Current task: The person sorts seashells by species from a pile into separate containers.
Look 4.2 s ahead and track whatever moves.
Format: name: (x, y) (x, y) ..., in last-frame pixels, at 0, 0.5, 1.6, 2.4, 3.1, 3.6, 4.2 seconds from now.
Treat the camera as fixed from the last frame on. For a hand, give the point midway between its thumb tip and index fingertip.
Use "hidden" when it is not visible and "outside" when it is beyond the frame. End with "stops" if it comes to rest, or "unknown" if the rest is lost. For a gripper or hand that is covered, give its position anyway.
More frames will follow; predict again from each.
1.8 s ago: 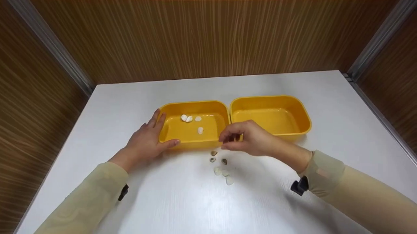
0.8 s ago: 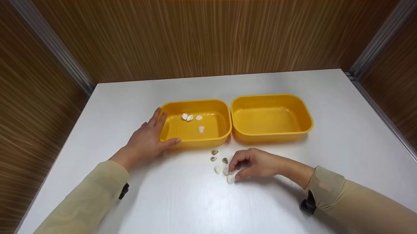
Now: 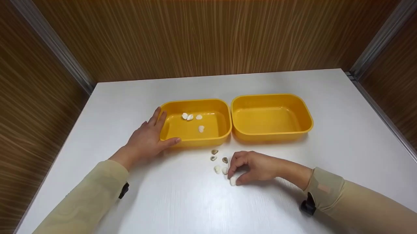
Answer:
white seashell: (233, 181) (233, 181) (234, 180) (237, 179) (241, 179) (238, 173) (209, 126)
right hand: (236, 179) (236, 179) (238, 179) (241, 179) (246, 179) (243, 173) (215, 130)

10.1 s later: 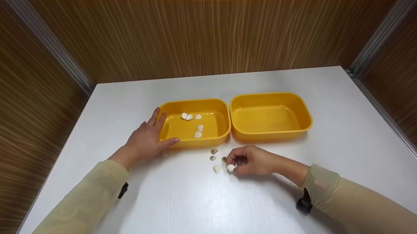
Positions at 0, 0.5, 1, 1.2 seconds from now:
white seashell: (231, 168) (231, 166) (225, 135) (217, 120)
right hand: (236, 169) (235, 165) (230, 136) (224, 123)

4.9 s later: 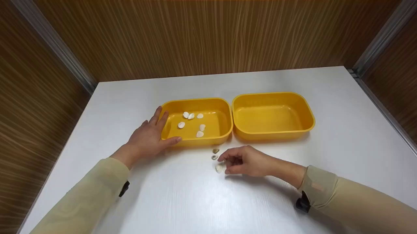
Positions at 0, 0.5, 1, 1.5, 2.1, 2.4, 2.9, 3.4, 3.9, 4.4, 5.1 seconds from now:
white seashell: (219, 168) (219, 168) (219, 168) (220, 170) (222, 173) (223, 173) (224, 174) (226, 175) (228, 177) stops

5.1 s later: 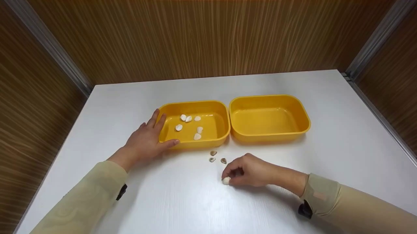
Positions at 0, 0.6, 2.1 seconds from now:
white seashell: (226, 181) (226, 183) (188, 122)
right hand: (231, 180) (231, 182) (192, 120)

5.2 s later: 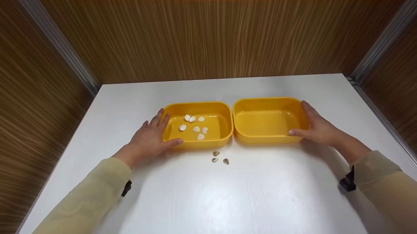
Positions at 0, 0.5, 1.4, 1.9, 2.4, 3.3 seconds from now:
left hand: (179, 125) (185, 122) (217, 156) (217, 158) stops

